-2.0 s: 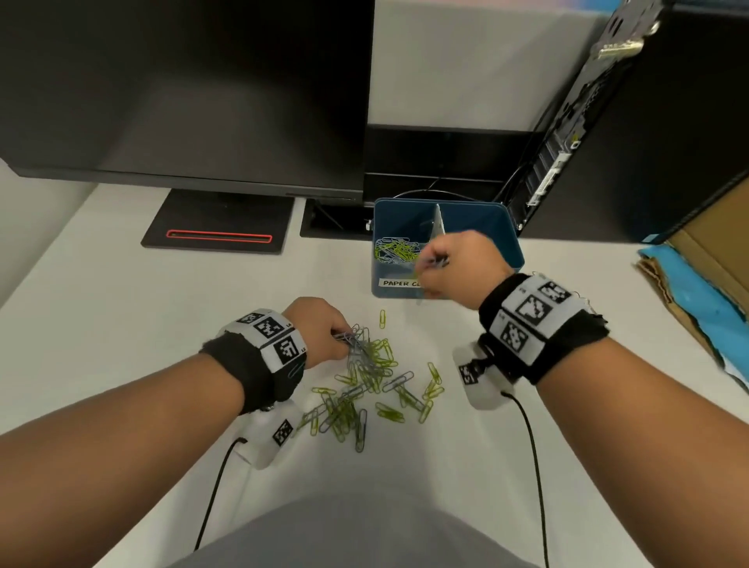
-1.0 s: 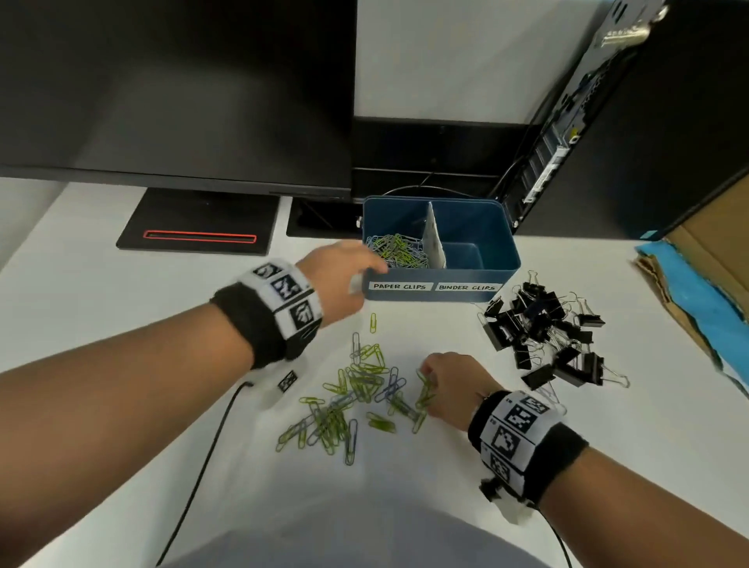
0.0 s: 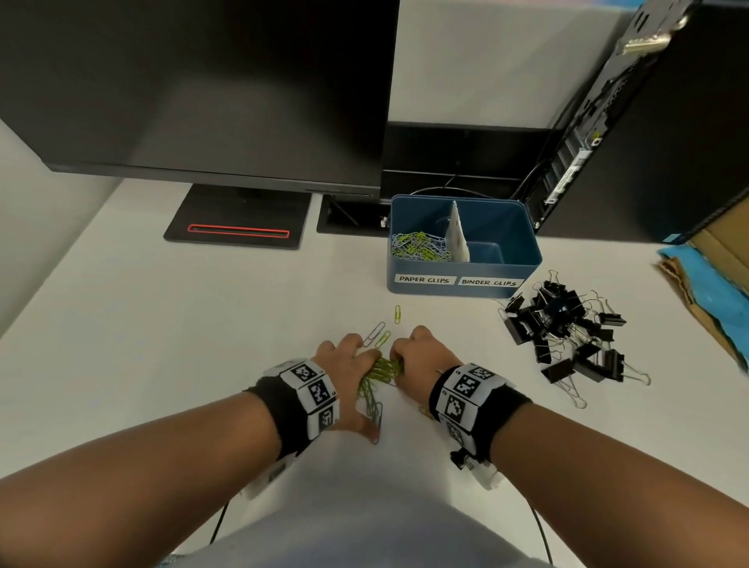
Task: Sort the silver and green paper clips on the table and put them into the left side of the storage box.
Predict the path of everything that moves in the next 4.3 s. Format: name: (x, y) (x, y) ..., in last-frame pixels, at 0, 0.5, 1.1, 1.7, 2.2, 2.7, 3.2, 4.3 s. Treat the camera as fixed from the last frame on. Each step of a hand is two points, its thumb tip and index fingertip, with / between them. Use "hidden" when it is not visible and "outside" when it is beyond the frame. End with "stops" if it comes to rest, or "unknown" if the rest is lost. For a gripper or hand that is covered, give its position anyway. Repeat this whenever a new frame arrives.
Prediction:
green and silver paper clips: (379, 372) (386, 373) (416, 238) (421, 247) stops
bunch of green and silver paper clips: hidden hidden (373, 369) (373, 369) (375, 369) (396, 391) (397, 389) (385, 384)
left hand: (384, 436)/(380, 356) (371, 363)/(378, 361) (402, 219)/(415, 220) (369, 341)/(369, 318) (353, 421)/(342, 366) (368, 394)/(375, 366) (393, 425)/(388, 362) (376, 380)/(376, 371)
right hand: (399, 368)/(394, 359) (414, 354)/(406, 350) (437, 239)/(431, 227) (452, 367)/(444, 361) (401, 339)/(361, 317) (419, 412)/(406, 371) (406, 416)/(409, 376) (403, 375)/(395, 368)

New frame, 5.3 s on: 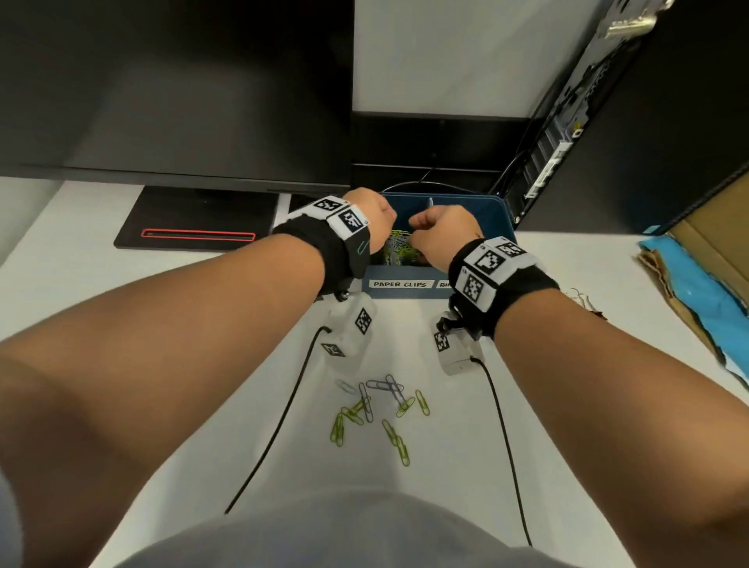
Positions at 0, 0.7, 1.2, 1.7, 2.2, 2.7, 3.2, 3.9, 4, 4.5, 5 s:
small bunch of paper clips: (377, 410) (366, 401) (368, 409) (367, 412) (357, 429) (353, 412) (356, 405) (403, 223) hidden hidden hidden
left hand: (394, 207)/(392, 214) (354, 425)/(349, 394) (363, 419)/(371, 389) (358, 411)/(354, 401) (340, 440)/(355, 408) (345, 410)/(350, 396) (338, 399)/(340, 395) (402, 228)/(393, 218) (398, 245)/(390, 222) (354, 444)/(359, 402) (359, 420)/(371, 401)
right hand: (412, 235)/(406, 223) (381, 406)/(377, 393) (380, 398)/(378, 390) (389, 405)/(380, 397) (374, 429)/(372, 418) (374, 403)/(365, 398) (381, 392)/(375, 390) (405, 402)/(393, 397) (406, 402)/(396, 398) (399, 418)/(391, 404) (401, 431)/(391, 390)

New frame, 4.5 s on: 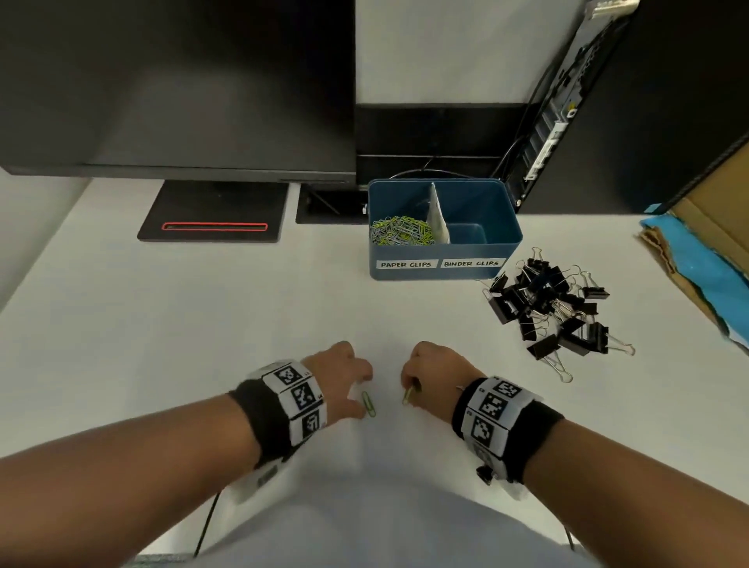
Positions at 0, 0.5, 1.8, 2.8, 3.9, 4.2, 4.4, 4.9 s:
few green and silver paper clips: (408, 395) (406, 393) (392, 407) (377, 391) (414, 414) (404, 398) (392, 276) hidden
left hand: (366, 413)/(370, 376) (370, 391)/(381, 375) (381, 403)/(385, 397) (374, 385)/(370, 382) (399, 413)/(400, 406) (393, 392)/(395, 390) (385, 283)/(385, 284) (400, 213)/(399, 198)
right hand: (409, 389)/(401, 378) (410, 401)/(400, 365) (403, 394)/(393, 390) (417, 402)/(419, 399) (419, 407)/(416, 406) (414, 389)/(408, 386) (427, 285)/(421, 287) (448, 214)/(440, 200)

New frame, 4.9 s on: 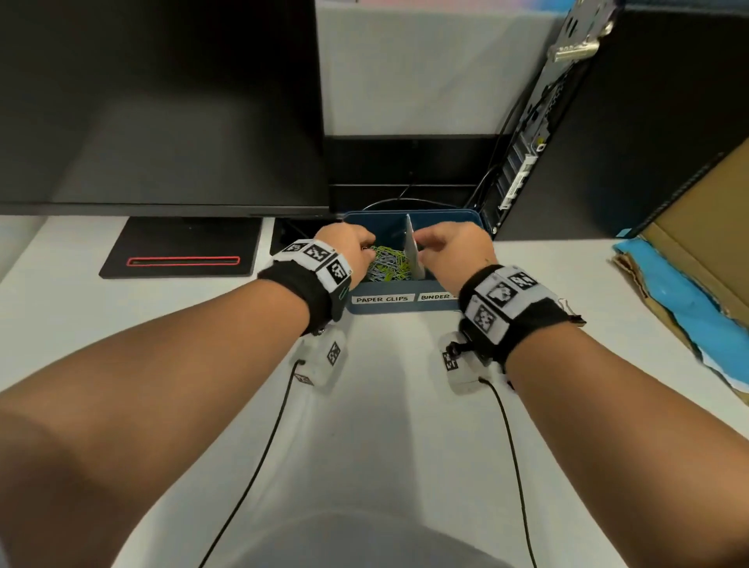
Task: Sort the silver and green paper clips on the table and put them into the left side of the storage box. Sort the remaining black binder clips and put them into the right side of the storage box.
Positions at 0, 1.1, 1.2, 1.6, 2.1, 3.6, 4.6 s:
bunch of black binder clips: hidden (504, 371) (504, 370) (511, 269) (450, 264) stops
handful of black binder clips: hidden (542, 310) (542, 310) (542, 310) (542, 310) (489, 350) (480, 350)
left hand: (374, 248)/(373, 232) (482, 388)/(495, 353) (480, 379)/(491, 358) (485, 257)/(496, 253) (427, 248)/(445, 231) (463, 382)/(459, 347) (452, 370)/(464, 355)
right hand: (422, 250)/(414, 234) (507, 387)/(497, 360) (509, 385)/(496, 366) (517, 281)/(508, 266) (484, 242)/(479, 213) (503, 377)/(495, 337) (494, 372)/(486, 346)

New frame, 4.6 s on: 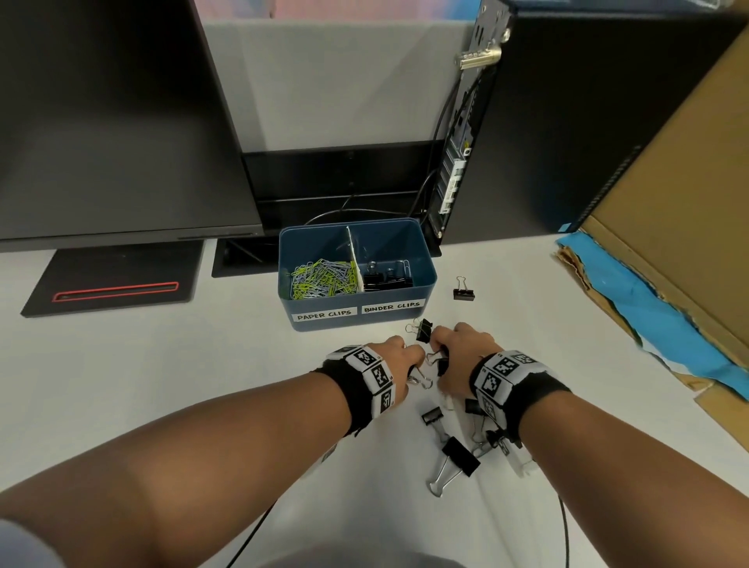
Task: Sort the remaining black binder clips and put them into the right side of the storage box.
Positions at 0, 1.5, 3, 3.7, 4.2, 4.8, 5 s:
handful of black binder clips: (427, 357) (404, 253) hidden hidden hidden hidden hidden
large black binder clip: (459, 457) (459, 457) (463, 437) (426, 405) (416, 374) (395, 245) hidden
black binder clip: (474, 409) (474, 409) (478, 414) (459, 472) (455, 456) (453, 380) (452, 354)
left hand: (401, 381)/(414, 363) (411, 259)/(422, 231) (441, 451)/(434, 417) (408, 427)/(407, 409) (406, 392)/(400, 392) (389, 259)/(382, 245) (407, 262)/(390, 222)
right hand: (443, 377)/(434, 352) (475, 295)/(458, 266) (479, 423)/(460, 398) (435, 417)/(431, 410) (450, 463)/(447, 437) (453, 439)/(446, 406) (460, 414)/(450, 407)

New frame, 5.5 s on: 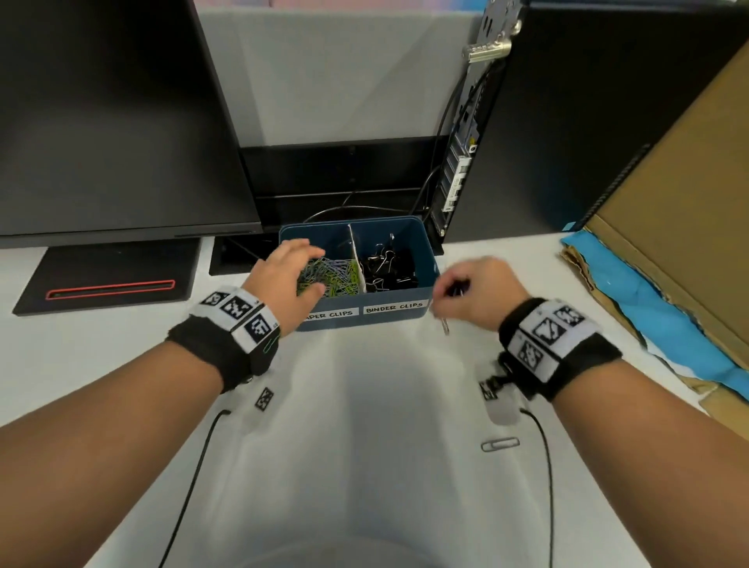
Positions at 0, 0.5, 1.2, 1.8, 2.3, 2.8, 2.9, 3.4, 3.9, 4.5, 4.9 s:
large silver paper clip: (500, 444) (500, 444) (414, 289) hidden hidden (446, 259) (445, 258) (449, 259) (451, 261) (444, 253) hidden
left hand: (323, 282)/(323, 248) (442, 400)/(450, 397) (316, 345)/(310, 300) (301, 279)/(284, 246) (389, 224)/(405, 213) (386, 272)/(406, 258) (392, 271)/(402, 259) (401, 266)/(394, 270) (400, 274)/(414, 281) (428, 257)/(426, 258) (438, 262)/(415, 269)
right hand: (430, 305)/(433, 300) (501, 413)/(495, 402) (422, 298)/(421, 294) (379, 280)/(384, 282) (425, 271)/(409, 258) (429, 269)/(417, 256) (429, 269)/(418, 256) (431, 268)/(419, 255) (435, 270)/(422, 257) (446, 271)/(433, 256) (447, 272)/(435, 261)

